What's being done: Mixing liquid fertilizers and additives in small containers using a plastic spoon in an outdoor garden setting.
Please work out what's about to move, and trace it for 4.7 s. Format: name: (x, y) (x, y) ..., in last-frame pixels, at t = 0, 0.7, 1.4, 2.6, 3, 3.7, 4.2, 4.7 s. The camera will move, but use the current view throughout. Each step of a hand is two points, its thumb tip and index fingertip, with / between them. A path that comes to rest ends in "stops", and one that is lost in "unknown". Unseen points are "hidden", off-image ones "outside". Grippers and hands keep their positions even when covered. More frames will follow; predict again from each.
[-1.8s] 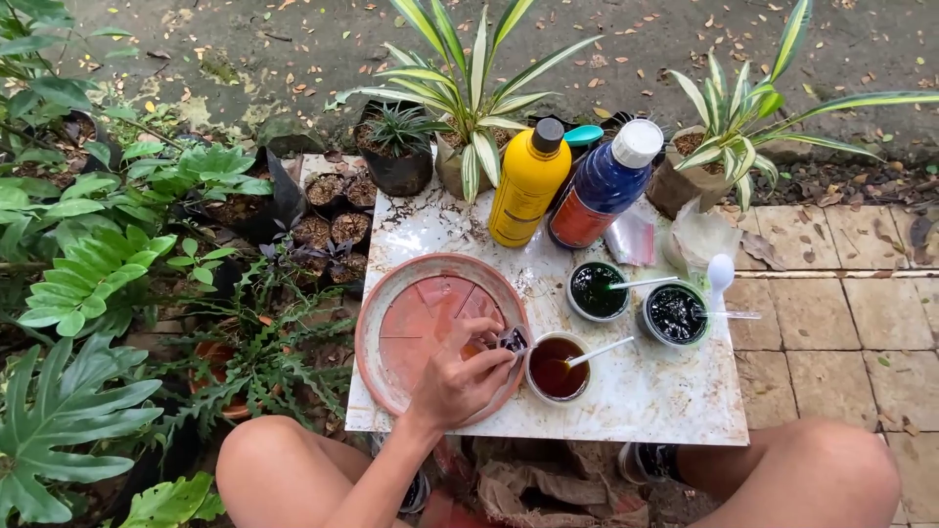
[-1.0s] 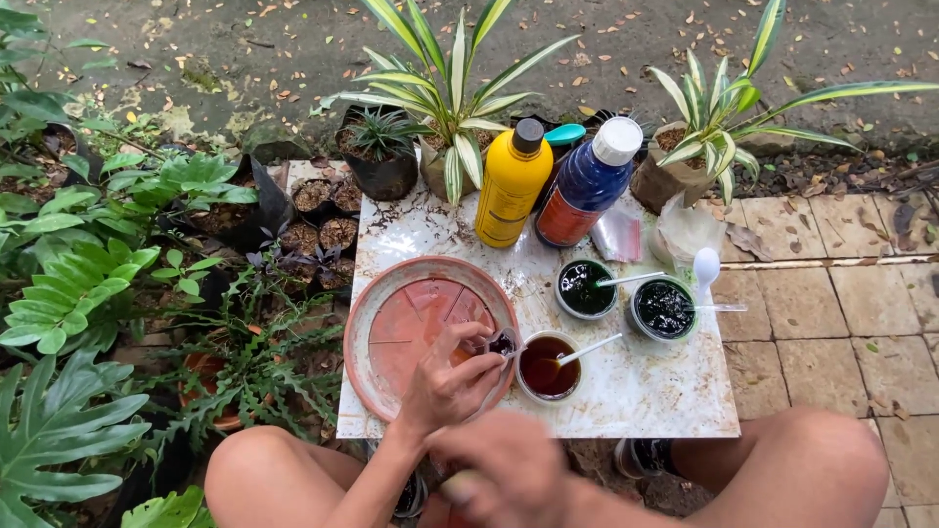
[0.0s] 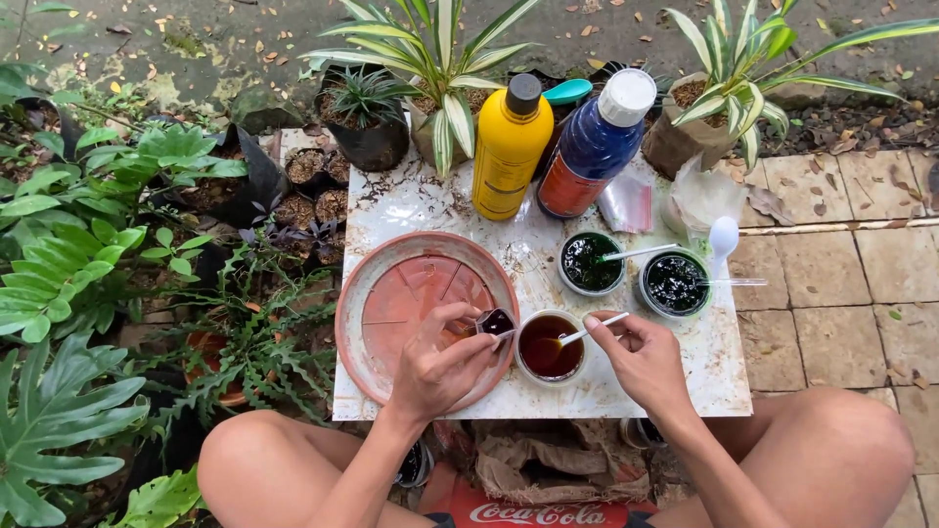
white plastic spoon: (584, 333) (590, 330) (610, 313) (621, 310) (610, 316) (580, 330) (582, 328) (599, 320)
right hand: (592, 325)/(596, 319) (599, 324)/(598, 321) (634, 302)/(630, 303) (646, 304)/(642, 300) (631, 312)/(628, 306) (595, 324)/(593, 321) (594, 323)/(593, 322) (620, 312)/(614, 310)

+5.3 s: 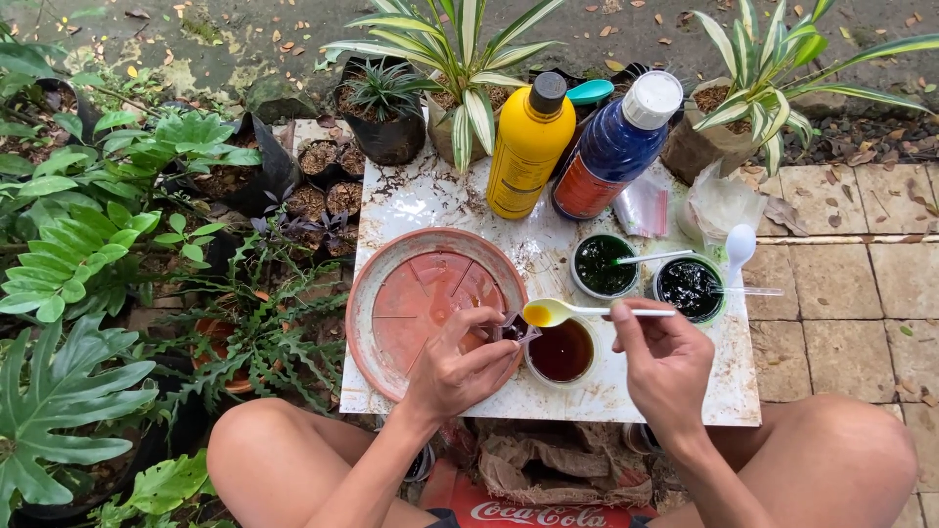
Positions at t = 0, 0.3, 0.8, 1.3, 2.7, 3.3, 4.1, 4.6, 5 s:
white plastic spoon: (596, 311) (581, 327) (619, 323) (597, 334) (626, 315) (584, 329) (592, 337) (597, 334) (614, 328)
right hand: (618, 311)/(615, 305) (594, 336)/(594, 324) (641, 316)/(637, 314) (614, 324)/(611, 321) (649, 308)/(646, 307) (598, 339)/(597, 327) (609, 329)/(607, 326) (612, 328)/(609, 329) (632, 319)/(628, 315)

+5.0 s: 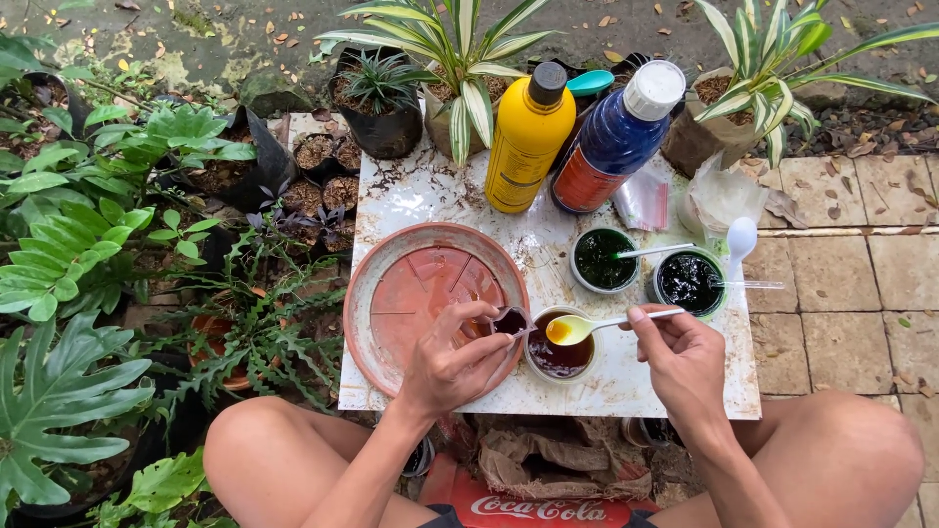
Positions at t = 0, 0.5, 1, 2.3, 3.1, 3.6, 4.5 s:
white plastic spoon: (613, 321) (607, 307) (606, 311) (591, 333) (572, 347) (588, 329) (572, 355)
right hand: (632, 312)/(627, 309) (630, 303)/(626, 299) (624, 319)/(621, 310) (609, 326)/(604, 324) (575, 354)/(573, 345) (590, 340)/(588, 330) (573, 362)/(569, 352)

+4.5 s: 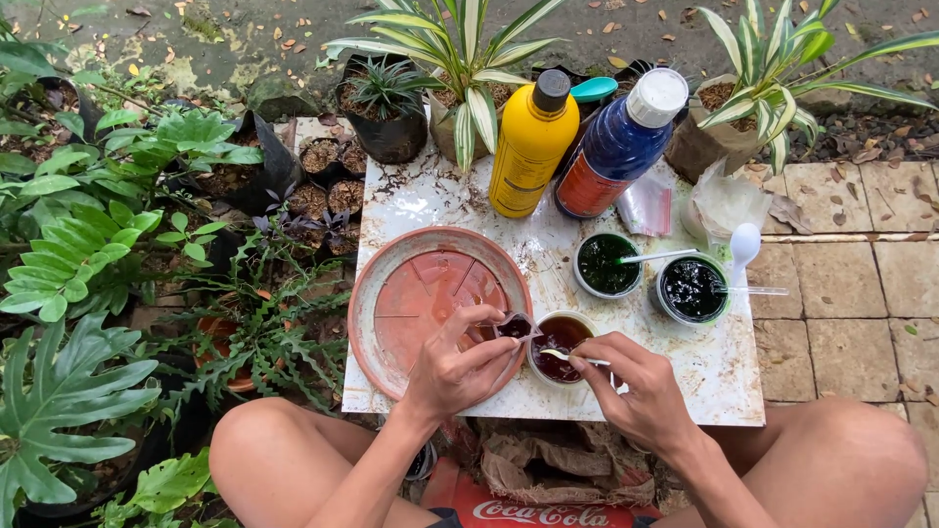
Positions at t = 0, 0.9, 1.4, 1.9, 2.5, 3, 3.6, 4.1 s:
white plastic spoon: (575, 359) (600, 336) (574, 353) (597, 333) (591, 335) (587, 342) (595, 337) (602, 334)
right hand: (576, 366)/(573, 356) (602, 340)/(604, 333) (577, 362)/(574, 347) (598, 342)/(598, 330) (595, 345)/(596, 333) (591, 351)/(590, 339) (597, 347)/(595, 336) (604, 344)/(602, 333)

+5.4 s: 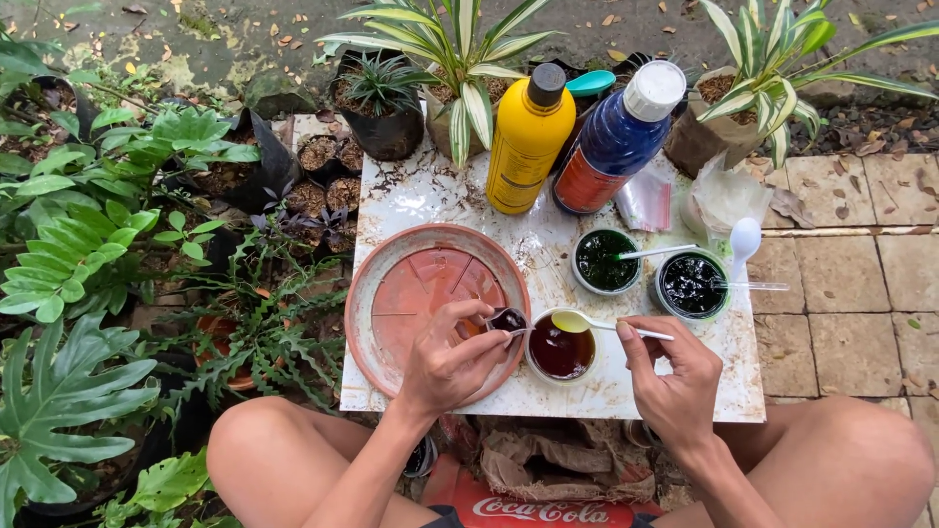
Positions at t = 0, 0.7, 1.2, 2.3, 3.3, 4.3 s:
white plastic spoon: (610, 327) (616, 327) (614, 329) (596, 333) (630, 326) (583, 330)
right hand: (622, 330)/(621, 326) (628, 330)/(628, 327) (624, 332)/(623, 327) (610, 329)/(604, 326) (653, 316)/(642, 316) (600, 342)/(597, 327)

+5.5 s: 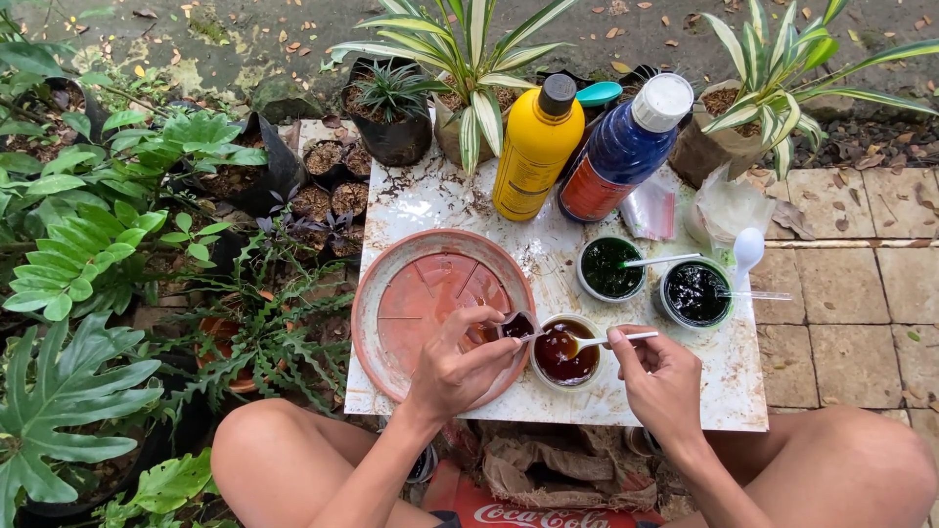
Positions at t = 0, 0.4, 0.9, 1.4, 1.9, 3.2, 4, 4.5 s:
white plastic spoon: (602, 340) (624, 335) (630, 328) (586, 334) (637, 321) (610, 336) (598, 324) (631, 316)
right hand: (614, 335)/(606, 334) (644, 328)/(638, 327) (654, 326)/(645, 323) (603, 346)/(600, 332) (659, 318)/(654, 314) (627, 328)/(621, 327) (620, 328)/(613, 321) (650, 322)/(643, 313)

